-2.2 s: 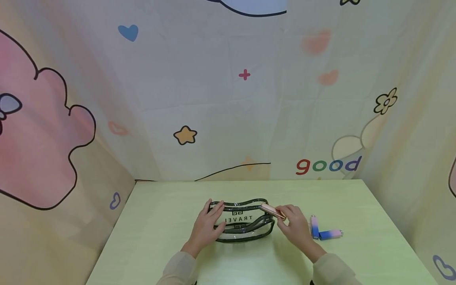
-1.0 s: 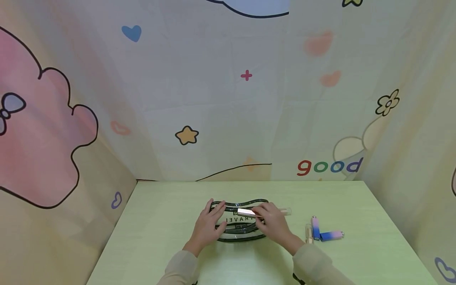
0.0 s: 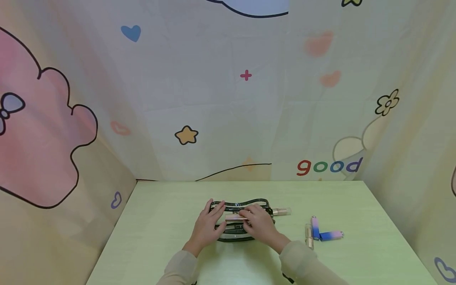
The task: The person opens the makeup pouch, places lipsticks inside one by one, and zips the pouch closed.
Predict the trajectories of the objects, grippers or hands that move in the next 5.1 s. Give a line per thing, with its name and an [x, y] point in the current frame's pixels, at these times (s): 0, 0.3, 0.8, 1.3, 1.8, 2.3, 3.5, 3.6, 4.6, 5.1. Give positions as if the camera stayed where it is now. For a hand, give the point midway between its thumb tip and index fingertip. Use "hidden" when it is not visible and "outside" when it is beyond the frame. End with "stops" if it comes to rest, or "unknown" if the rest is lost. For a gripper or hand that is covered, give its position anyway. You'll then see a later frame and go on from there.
rose-gold square lipstick: [237, 219] [236, 219] [238, 223] [239, 224] [241, 225] [243, 225] stops
right hand: [243, 212] [242, 213] [242, 215] [242, 216] [243, 217] [244, 218] [255, 208] [259, 206] [277, 200] [280, 203]

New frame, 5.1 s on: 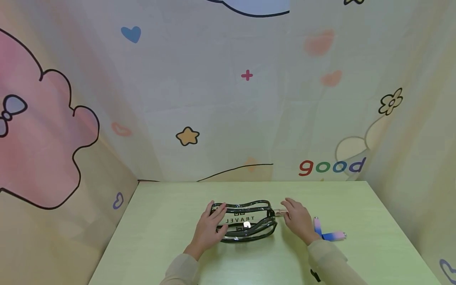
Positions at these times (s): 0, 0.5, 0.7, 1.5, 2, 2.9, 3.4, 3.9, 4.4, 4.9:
gold lipstick with clear cap: [281, 213] [281, 213] [279, 213] [280, 212] [280, 211] [280, 212] [283, 216] [286, 210] [284, 202] [276, 196]
right hand: [282, 203] [280, 208] [280, 210] [282, 212] [282, 211] [282, 212] [286, 214] [289, 209] [286, 201] [280, 196]

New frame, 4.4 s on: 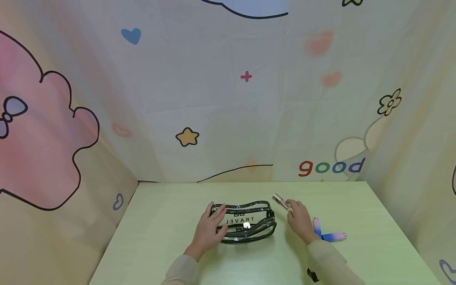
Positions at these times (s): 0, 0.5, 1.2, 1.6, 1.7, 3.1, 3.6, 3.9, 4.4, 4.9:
gold lipstick with clear cap: [283, 203] [276, 196] [263, 198] [256, 203] [253, 206] [243, 222] [244, 222] [245, 222] stops
right hand: [286, 202] [280, 197] [270, 198] [264, 203] [262, 205] [252, 216] stops

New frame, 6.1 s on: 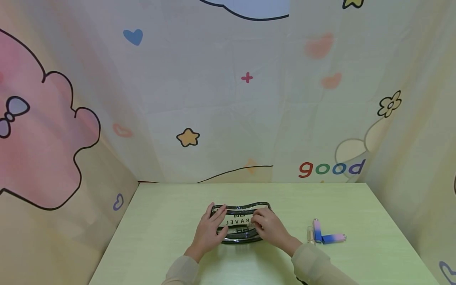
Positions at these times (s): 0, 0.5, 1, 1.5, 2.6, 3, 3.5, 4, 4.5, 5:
right hand: [253, 218] [254, 218] [255, 217] [257, 216] [277, 212] [285, 215] [291, 221] [293, 226] [298, 229] [301, 231]

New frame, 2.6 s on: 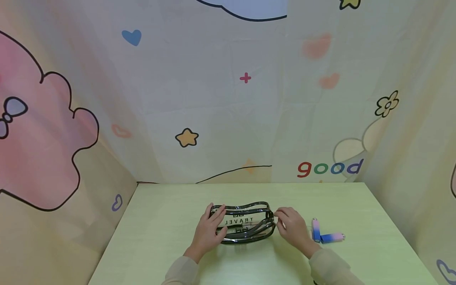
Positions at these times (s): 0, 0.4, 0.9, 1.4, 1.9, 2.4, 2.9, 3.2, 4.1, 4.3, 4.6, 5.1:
right hand: [276, 212] [284, 215] [290, 220] [292, 226] [297, 229] [300, 231] [301, 232] [301, 233] [301, 232] [302, 232] [302, 231] [302, 227]

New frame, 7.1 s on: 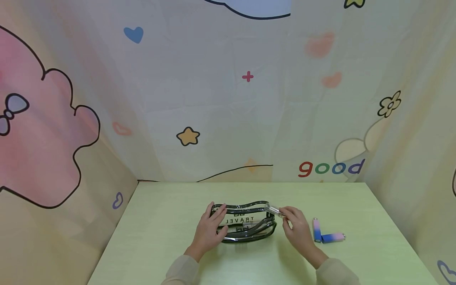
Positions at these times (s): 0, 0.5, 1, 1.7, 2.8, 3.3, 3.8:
gold lipstick with clear cap: [276, 211] [264, 211] [255, 211] [248, 213] [249, 221] stops
right hand: [280, 209] [270, 208] [263, 209] [255, 210] [252, 214] stops

